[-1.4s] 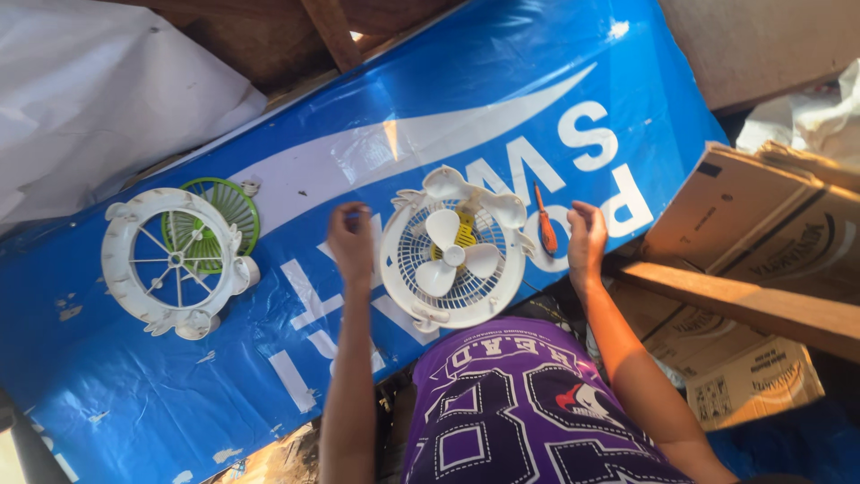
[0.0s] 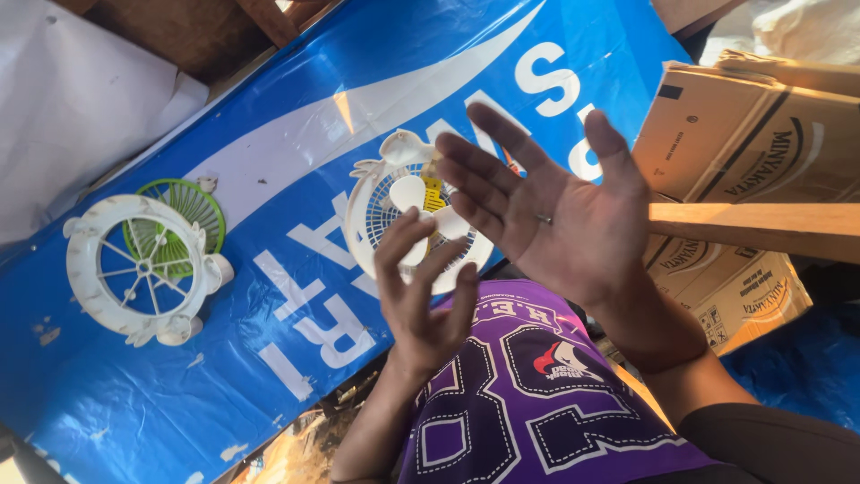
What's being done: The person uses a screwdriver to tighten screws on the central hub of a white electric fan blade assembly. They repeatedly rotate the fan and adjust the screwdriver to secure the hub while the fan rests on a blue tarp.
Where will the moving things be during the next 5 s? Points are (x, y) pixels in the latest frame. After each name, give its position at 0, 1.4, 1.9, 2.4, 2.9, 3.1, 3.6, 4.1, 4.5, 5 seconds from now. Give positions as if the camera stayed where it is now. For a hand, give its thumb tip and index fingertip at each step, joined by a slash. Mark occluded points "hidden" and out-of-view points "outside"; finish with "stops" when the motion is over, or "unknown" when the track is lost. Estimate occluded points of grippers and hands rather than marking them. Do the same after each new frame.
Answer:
small metal screw: (544, 219) hidden hidden hidden (544, 216) (550, 216) (494, 218) (462, 219) (444, 220) (419, 172)
left hand: (470, 264)/(460, 242) (265, 185)/(253, 181) (258, 175)/(257, 173) (434, 225)/(428, 202) (436, 232)/(426, 206) (451, 235)/(442, 210) (479, 252)/(486, 228) (466, 249)/(461, 238) (440, 222)/(446, 221) (424, 224)/(412, 189)
right hand: (599, 114)/(476, 113) (440, 228)/(423, 226) (439, 214)/(423, 214) (459, 165)/(407, 187) (645, 136)/(504, 143) (626, 176)/(513, 143) (518, 188)/(459, 188) (472, 218)/(443, 221) (447, 221)/(445, 208) (422, 175)/(422, 171)

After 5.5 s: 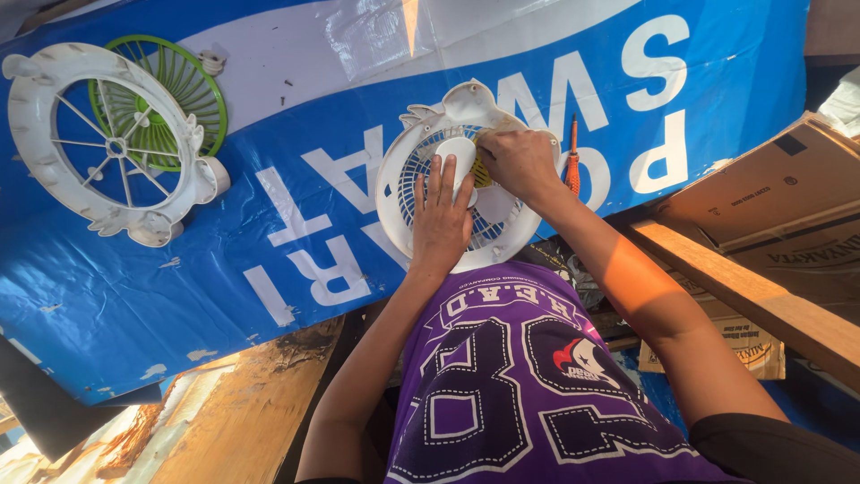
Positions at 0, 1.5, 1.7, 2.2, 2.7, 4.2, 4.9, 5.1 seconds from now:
orange-handled screwdriver: (572, 163) (530, 154) (523, 152) (517, 145) (509, 141) (501, 148) (498, 149) hidden
right hand: (479, 150)/(485, 149) (533, 163)/(531, 145) (519, 160)/(521, 144) (509, 153)/(513, 141) (501, 150)/(507, 138) (503, 159)/(501, 132) (490, 153)/(489, 120) (494, 149)/(492, 124)

